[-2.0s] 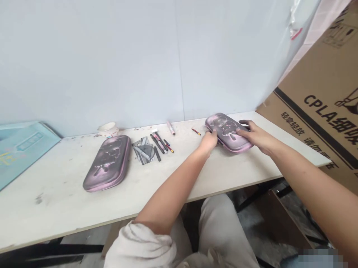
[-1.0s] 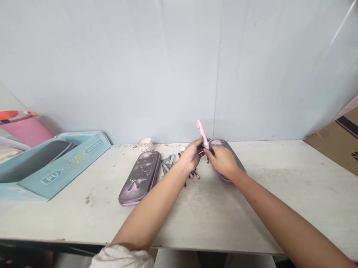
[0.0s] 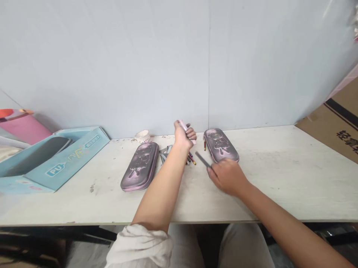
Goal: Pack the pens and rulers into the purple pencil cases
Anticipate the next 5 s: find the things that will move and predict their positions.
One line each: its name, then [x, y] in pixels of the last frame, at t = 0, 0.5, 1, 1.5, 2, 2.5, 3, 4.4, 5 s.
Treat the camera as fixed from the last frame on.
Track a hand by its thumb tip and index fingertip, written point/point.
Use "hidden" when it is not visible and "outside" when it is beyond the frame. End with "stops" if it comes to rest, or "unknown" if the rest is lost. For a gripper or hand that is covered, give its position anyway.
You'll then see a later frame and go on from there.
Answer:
pink highlighter: [187, 131] [200, 142] stops
light purple pen: [183, 155] [183, 155] [182, 160] [197, 155] [202, 156] [202, 156] [199, 150] [199, 152] [206, 149]
left hand: [179, 122]/[189, 127] [179, 143]/[181, 143] [177, 157]/[181, 149] [190, 159]/[188, 159] [192, 161]/[192, 169] [191, 160]/[193, 159] [192, 151]/[194, 149] [192, 153]/[190, 161] [182, 151]/[185, 149]
right hand: [207, 172]/[213, 176] [195, 158]/[197, 155] [185, 164]/[191, 162] [210, 153]/[213, 158] [213, 157]/[210, 153] [210, 157]/[209, 152] [211, 148]/[210, 150] [208, 152]/[205, 151] [212, 148]/[210, 146]

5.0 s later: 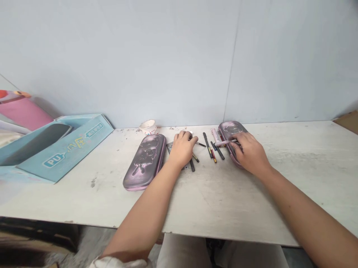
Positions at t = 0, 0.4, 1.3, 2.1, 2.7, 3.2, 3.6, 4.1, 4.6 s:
purple pencil case: [234, 135] [234, 135] [234, 135] [234, 135] [234, 135] [234, 135] [232, 139] [213, 148] [220, 142]
purple pencil case: [145, 162] [145, 162] [145, 162] [145, 162] [145, 162] [145, 162] [145, 162] [145, 162] [135, 170]
light purple pen: [225, 143] [225, 141] [220, 143] [216, 144] [217, 143] [206, 159] [196, 154] stops
left hand: [193, 143]/[197, 142] [193, 141]/[196, 137] [209, 146]/[209, 151] [206, 146]/[209, 143] [205, 145]/[208, 143] [205, 143]/[206, 139] [183, 137]/[186, 133] [180, 134]/[178, 131] [139, 155]/[140, 166]
right hand: [233, 143]/[230, 140] [234, 142]/[230, 140] [239, 142]/[231, 141] [230, 144]/[229, 142] [230, 145]/[230, 144] [202, 165]/[209, 162] [225, 143]/[228, 140] [209, 141]/[215, 136] [145, 181]/[150, 172]

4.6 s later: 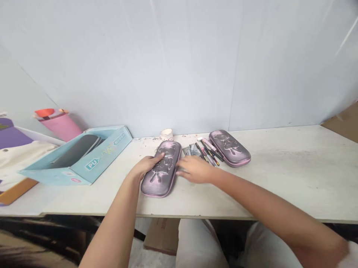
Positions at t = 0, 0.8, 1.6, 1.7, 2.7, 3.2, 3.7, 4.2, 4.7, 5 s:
purple pencil case: [162, 168] [227, 126] [298, 136] [304, 138] [305, 154] [325, 120] [279, 131] [324, 101] [285, 121] [301, 120]
bunch of pens and markers: hidden hidden hidden hidden [338, 155] [339, 119] [260, 145] [271, 142] stops
gray transparent ruler set: hidden hidden hidden hidden [305, 164] [309, 141] [287, 150] stops
left hand: [167, 154]/[165, 165] [230, 120]/[217, 127] [308, 124]/[284, 128] [319, 129]/[290, 130] [315, 146]/[296, 130] [321, 115]/[315, 104] [256, 143]/[259, 137] [279, 121]/[282, 123] unknown
right hand: [176, 173]/[176, 168] [281, 109]/[269, 115] [328, 140]/[315, 126] [336, 142]/[320, 129] [346, 163]/[338, 151] [357, 124]/[342, 104] [282, 134]/[274, 131] outside [308, 135]/[285, 141] [316, 147]/[309, 158]

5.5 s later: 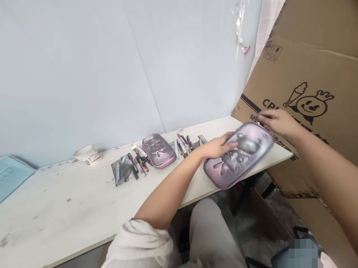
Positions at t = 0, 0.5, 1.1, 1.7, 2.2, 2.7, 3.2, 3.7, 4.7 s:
purple pencil case: [239, 155] [242, 146] [212, 138] stops
light purple pen: hidden hidden hidden hidden hidden [185, 143] [198, 133] [201, 132] [202, 133]
bunch of pens and markers: [184, 144] [184, 144] [180, 146] [177, 144] [181, 148] [189, 151] stops
gray transparent ruler set: [200, 142] [200, 142] [191, 145] [190, 142] [190, 151] [202, 148] stops
left hand: [241, 143]/[242, 135] [230, 135]/[224, 132] [183, 141]/[178, 139] [167, 122]/[169, 123] [179, 137]/[181, 134] [182, 141]/[185, 135] [193, 135]/[190, 141] [193, 138]/[192, 144] [194, 140]/[193, 146]
right hand: [254, 118]/[254, 124] [244, 139]/[247, 132] [183, 159]/[187, 149] [184, 153]/[188, 153] [184, 141]/[185, 141] [184, 141]/[189, 139] [205, 126]/[210, 135] [206, 129]/[205, 129] [204, 132]/[202, 128]

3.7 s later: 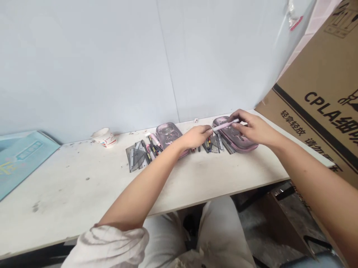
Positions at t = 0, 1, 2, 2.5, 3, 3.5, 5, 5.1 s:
purple pencil case: [169, 136] [169, 136] [169, 136] [169, 136] [169, 136] [169, 136] [167, 138] [164, 129]
purple pencil case: [235, 135] [235, 135] [235, 135] [235, 135] [233, 131] [222, 131] [220, 137] [220, 137]
light purple pen: [225, 125] [226, 126] [219, 132] [222, 131] [203, 138] [189, 143] stops
bunch of pens and markers: [206, 144] [206, 144] [206, 144] [206, 144] [203, 139] [202, 140] [183, 147] [183, 147]
gray transparent ruler set: [221, 144] [221, 144] [221, 144] [221, 144] [221, 144] [215, 146] stops
left hand: [214, 131]/[212, 138] [214, 133]/[212, 139] [212, 136]/[211, 142] [214, 129]/[212, 129] [212, 132]/[203, 129] [213, 133]/[204, 128] [160, 145]/[152, 134] [156, 142]/[141, 129]
right hand: [232, 123]/[229, 122] [229, 126]/[225, 121] [227, 130]/[227, 132] [227, 128]/[229, 139] [232, 136]/[233, 133] [218, 141]/[218, 134] [170, 143]/[174, 135] [168, 143]/[173, 131]

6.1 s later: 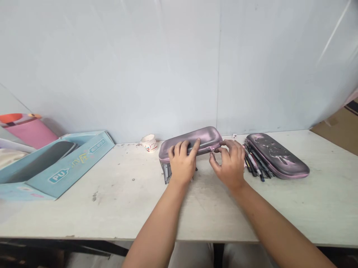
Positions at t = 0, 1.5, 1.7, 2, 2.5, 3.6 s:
purple pencil case: [191, 144] [206, 146] [211, 140] [201, 141] [193, 136] [203, 147]
left hand: [193, 153]/[198, 140] [201, 154]/[200, 142] [201, 151]/[195, 138] [198, 149]/[193, 140] [188, 143]/[186, 143] [196, 145]/[194, 146]
right hand: [213, 154]/[215, 151] [234, 143]/[230, 144] [224, 148]/[221, 151] [230, 147]/[227, 148] [234, 145]/[234, 150] [227, 143]/[227, 144]

